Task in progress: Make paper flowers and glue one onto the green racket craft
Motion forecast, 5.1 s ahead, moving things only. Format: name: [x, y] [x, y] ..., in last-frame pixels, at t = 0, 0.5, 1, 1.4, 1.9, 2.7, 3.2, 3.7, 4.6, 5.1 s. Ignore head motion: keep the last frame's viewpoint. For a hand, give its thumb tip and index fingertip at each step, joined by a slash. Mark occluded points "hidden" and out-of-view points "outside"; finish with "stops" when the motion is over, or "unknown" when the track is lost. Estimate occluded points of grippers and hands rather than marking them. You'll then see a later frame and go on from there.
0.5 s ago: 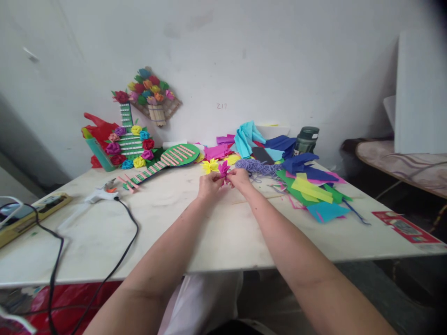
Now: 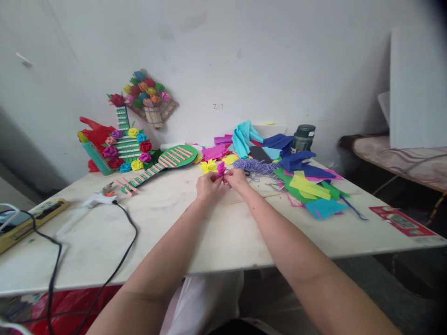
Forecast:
magenta paper flower: [221, 171] [220, 173] [220, 174] [219, 177] [218, 178] [220, 183] [220, 184] [219, 180] [222, 174] [219, 173]
right hand: [224, 177]/[223, 179] [222, 178]/[221, 180] [224, 177]/[221, 177] [222, 179]/[222, 180] [220, 179]/[222, 180] [225, 185]/[225, 185] [224, 186]/[225, 186] [223, 184]/[224, 184] [222, 178]/[220, 179] [224, 171]/[222, 175]

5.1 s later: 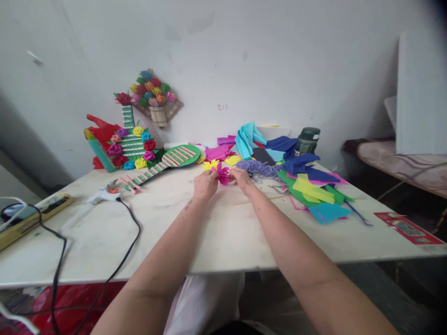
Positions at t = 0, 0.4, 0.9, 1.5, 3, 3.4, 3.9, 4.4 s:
left hand: [216, 178]/[217, 178] [223, 178]/[221, 176] [197, 165]/[210, 169] [201, 166]/[213, 167] [212, 180]/[216, 172] [217, 183]/[217, 175] [218, 181]/[219, 176] [218, 179]/[217, 177]

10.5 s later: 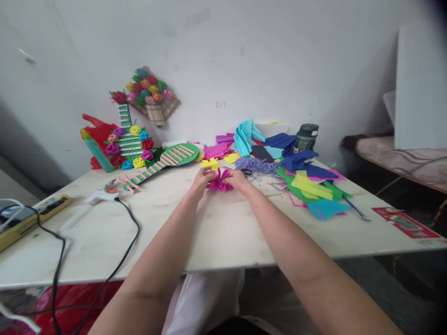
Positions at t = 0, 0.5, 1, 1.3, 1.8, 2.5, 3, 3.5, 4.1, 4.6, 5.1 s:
magenta paper flower: [219, 181] [218, 182] [216, 178] [215, 178] [213, 174] [215, 176] [216, 176] [215, 176] [218, 180] [220, 183] [219, 184]
left hand: [216, 174]/[213, 168] [218, 176]/[217, 175] [215, 175]/[212, 173] [219, 178]/[212, 173] [217, 175]/[201, 163] [220, 176]/[211, 167] [222, 177]/[211, 165] [220, 176]/[210, 168] [217, 169]/[211, 160] [221, 179]/[223, 168] [218, 179]/[219, 175]
right hand: [221, 182]/[221, 181] [221, 175]/[225, 180] [227, 176]/[225, 174] [225, 177]/[224, 173] [225, 170]/[226, 175] [227, 174]/[228, 174] [227, 173]/[228, 172] [224, 174]/[225, 174] [224, 174]/[226, 175] [224, 176]/[224, 176] [222, 177]/[223, 178]

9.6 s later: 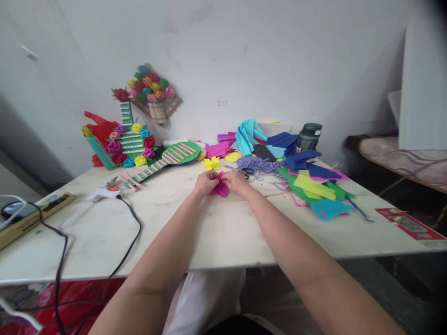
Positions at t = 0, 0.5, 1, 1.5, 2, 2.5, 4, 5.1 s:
left hand: [217, 181]/[219, 177] [223, 184]/[220, 183] [222, 184]/[220, 182] [220, 185]/[220, 182] [219, 182]/[221, 180] [217, 181]/[221, 178] [225, 188]/[226, 185] [226, 185]/[225, 182]
right hand: [223, 180]/[219, 181] [225, 181]/[221, 181] [225, 182]/[224, 185] [224, 182]/[223, 185] [222, 179]/[218, 181] [226, 176]/[220, 177] [224, 182]/[229, 185] [223, 180]/[224, 182]

